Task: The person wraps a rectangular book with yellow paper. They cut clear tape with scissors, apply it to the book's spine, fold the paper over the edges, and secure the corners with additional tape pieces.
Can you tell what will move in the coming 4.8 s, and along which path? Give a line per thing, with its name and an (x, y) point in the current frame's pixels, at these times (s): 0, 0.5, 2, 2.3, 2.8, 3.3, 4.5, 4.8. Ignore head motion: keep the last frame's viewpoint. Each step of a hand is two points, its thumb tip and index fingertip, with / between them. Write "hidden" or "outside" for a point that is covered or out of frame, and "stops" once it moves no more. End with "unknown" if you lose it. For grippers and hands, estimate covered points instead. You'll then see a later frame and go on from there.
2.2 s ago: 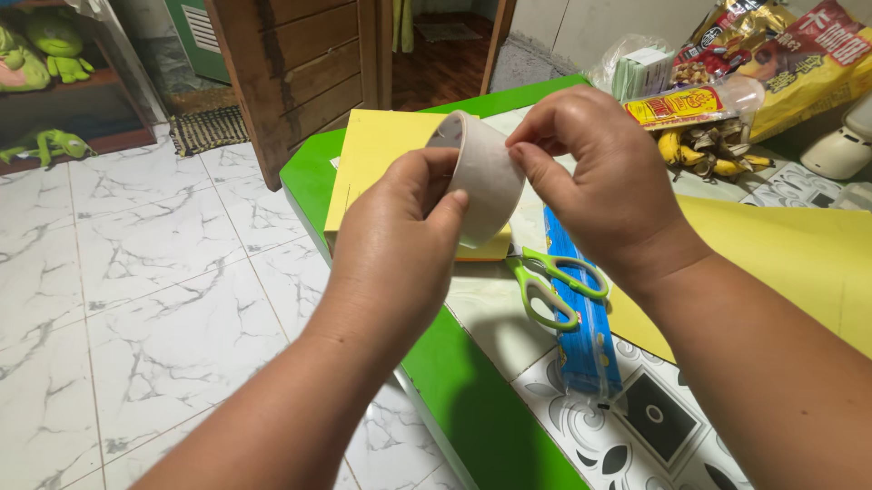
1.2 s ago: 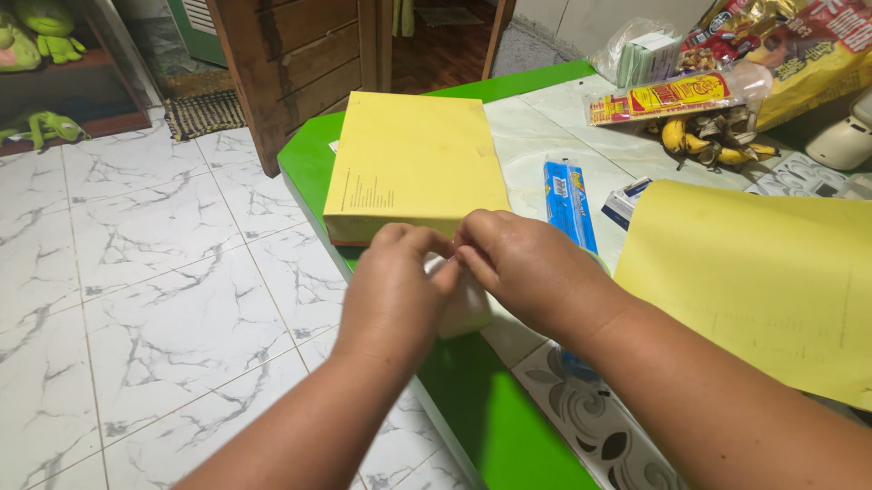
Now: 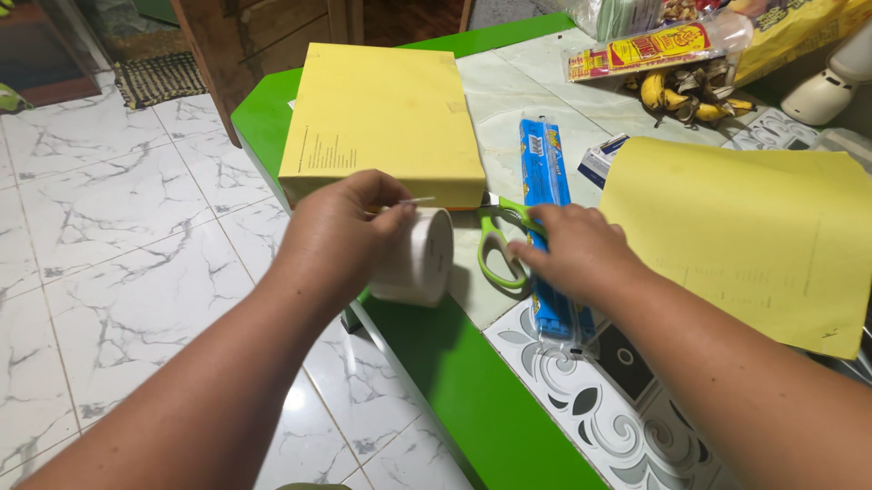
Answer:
roll of clear tape: (411, 256) (392, 261) (386, 244) (389, 246) (393, 248) (392, 252) (437, 286) (437, 286)
green-handled scissors: (504, 229) (512, 230) (528, 210) (522, 208) (519, 210) (520, 215) (570, 230) (570, 230)
piece of clear tape: hidden hidden hidden hidden hidden hidden (400, 216) (424, 214)
left hand: (416, 210)/(410, 212) (395, 210)/(398, 210) (385, 173)/(388, 185) (389, 177)/(397, 190) (390, 179)/(398, 191) (386, 176)/(393, 187) (391, 219)/(387, 221) (402, 215)/(398, 214)
right hand: (512, 249)/(535, 214) (512, 278)/(559, 263) (575, 247)/(572, 216) (561, 243)/(559, 206) (560, 238)/(555, 210) (560, 239)/(555, 222) (482, 230)/(484, 224) (440, 218)/(450, 209)

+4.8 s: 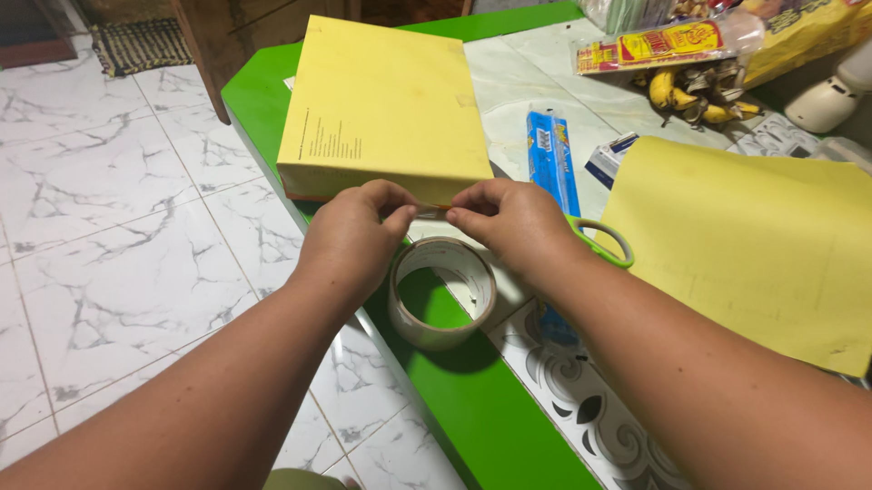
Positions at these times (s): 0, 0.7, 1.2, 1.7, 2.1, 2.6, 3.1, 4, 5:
left hand: (409, 213)/(403, 211) (427, 209)/(419, 207) (423, 174)/(422, 166) (418, 183)/(423, 166) stops

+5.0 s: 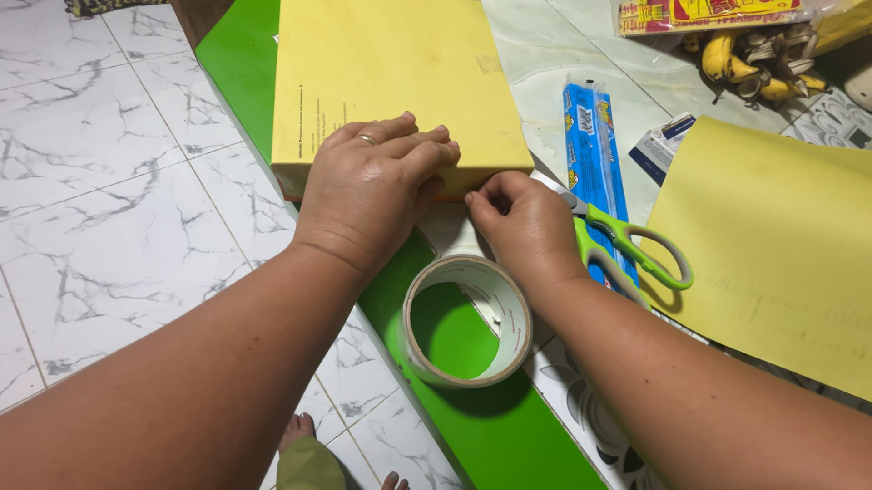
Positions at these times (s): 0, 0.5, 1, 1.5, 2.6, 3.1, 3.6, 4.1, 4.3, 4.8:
roll of clear tape: (466, 321) (466, 321) (466, 321) (466, 321) (585, 154) (714, 92) (686, 179) (513, 306) (476, 341) (469, 315)
left hand: (432, 180)/(444, 153) (436, 181)/(446, 153) (432, 182)/(444, 154) (430, 187)/(445, 152) (546, 156)/(447, 67) (656, 244)/outside (674, 94)/(666, 23) (508, 220)/(483, 214) (466, 265)/(447, 262) (456, 233)/(435, 234)
right hand: (471, 200)/(483, 204) (468, 197)/(487, 208) (485, 200)/(510, 215) (483, 198)/(505, 212) (620, 124)/(595, 86) outside (665, 58)/(635, 30) (510, 250)/(485, 228) (475, 297)/(454, 276) (475, 290)/(447, 267)

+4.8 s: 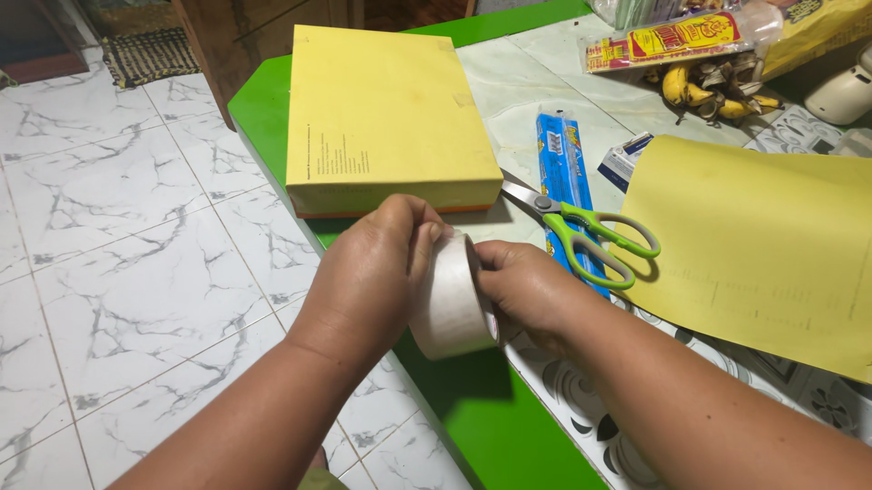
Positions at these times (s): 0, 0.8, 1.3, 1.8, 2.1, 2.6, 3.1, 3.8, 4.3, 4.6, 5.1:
roll of clear tape: (454, 295) (406, 238) (407, 239) (400, 236) (401, 241) (399, 244) (398, 246) (402, 247) (400, 247) (401, 238) (409, 243)
green-handled scissors: (564, 219) (566, 215) (581, 230) (581, 202) (556, 204) (559, 202) (545, 204) (542, 204) (543, 210) (564, 192) (572, 232)
piece of clear tape: hidden hidden hidden hidden hidden hidden hidden hidden (412, 180) (388, 147) (374, 149)
left hand: (436, 225)/(422, 230) (416, 176)/(412, 179) (417, 167)/(413, 182) (412, 163)/(407, 182) (418, 167)/(416, 186) (417, 168)/(411, 187) (418, 165)/(418, 187) (420, 169)/(418, 190) (417, 156)/(414, 175) (379, 132)/(391, 150) (365, 145)/(369, 140)
right hand: (462, 282)/(440, 266) (595, 246)/(603, 211) (604, 262)/(625, 253) (615, 240)/(616, 220) (599, 241)/(598, 210) (605, 238)/(601, 205) (584, 243)/(580, 199) (587, 237)/(580, 204) (580, 239)/(576, 223) (597, 231)/(591, 214) (591, 244)/(614, 208)

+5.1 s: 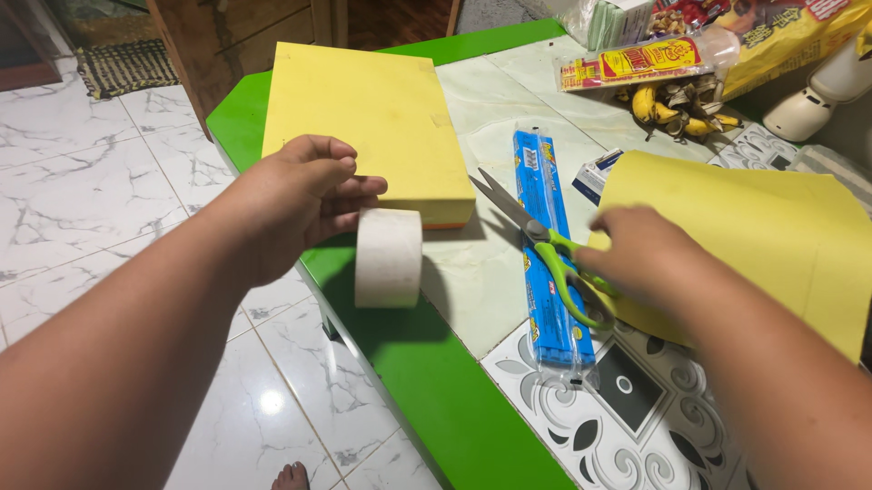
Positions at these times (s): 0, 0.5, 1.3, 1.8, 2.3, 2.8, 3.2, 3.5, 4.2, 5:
roll of clear tape: (388, 259) (418, 284) (507, 238) (514, 232) stops
piece of clear tape: (354, 166) (390, 201) (360, 231) (381, 238) (383, 240) (391, 236) (395, 234) (400, 235) hidden hidden
left hand: (345, 162)/(350, 158) (383, 199)/(385, 197) (356, 239)/(358, 223) (367, 243)/(359, 208) (369, 239)/(346, 215) (356, 194)/(356, 183) (348, 208)/(363, 199) (338, 216)/(357, 197) (300, 181)/(271, 201) (249, 168)/(219, 165)
right hand: (568, 259)/(590, 224) (415, 304)/(410, 296) (482, 224)/(510, 210) (390, 247)/(392, 228) (396, 236)/(402, 240) (404, 235)/(408, 239) (408, 233)/(412, 236) (412, 235)/(417, 238) (417, 243)/(422, 242) (478, 205)/(476, 210)

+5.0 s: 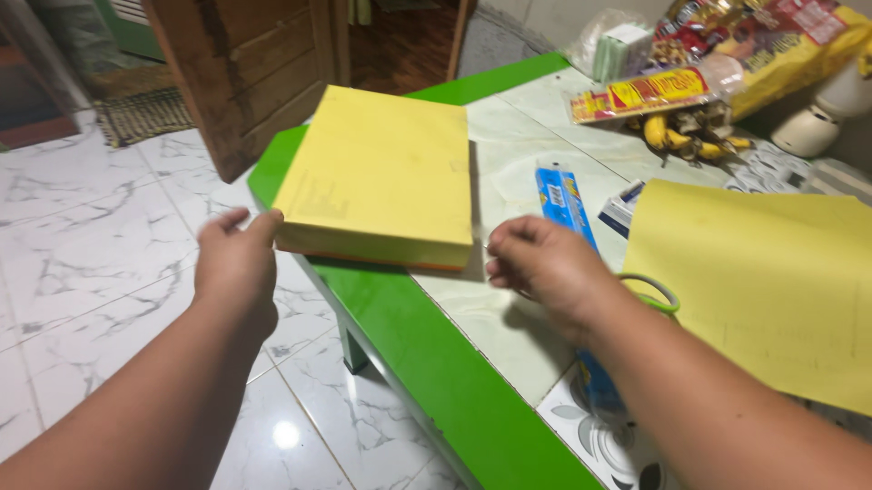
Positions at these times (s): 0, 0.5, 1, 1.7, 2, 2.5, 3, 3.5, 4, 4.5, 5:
book wrapped in yellow paper: (384, 170) (407, 182) stops
yellow paper sheet: (763, 286) (763, 286) (763, 286) (785, 248) (829, 216) (633, 201) (415, 228) (430, 245) (465, 240) (480, 244) (479, 243)
piece of clear tape: hidden (671, 199) (791, 169) outside outside (667, 123) (542, 132) (354, 121) (336, 133) (335, 152) (336, 153)
left hand: (275, 218)/(245, 215) (508, 246)/(500, 204) (662, 310)/(652, 277) (778, 376)/(750, 255) (705, 229)/(690, 255) (524, 127)/(504, 74) (317, 202)/(309, 182) (306, 187)/(310, 192) (292, 186)/(306, 187) (312, 166)/(316, 169) (311, 165)/(318, 170)
right hand: (498, 242)/(496, 246) (671, 234)/(690, 214) outside outside outside outside (550, 204)/(554, 149) (349, 177)/(376, 141) (326, 186)/(357, 145) (313, 187)/(352, 143) (319, 182)/(351, 149)

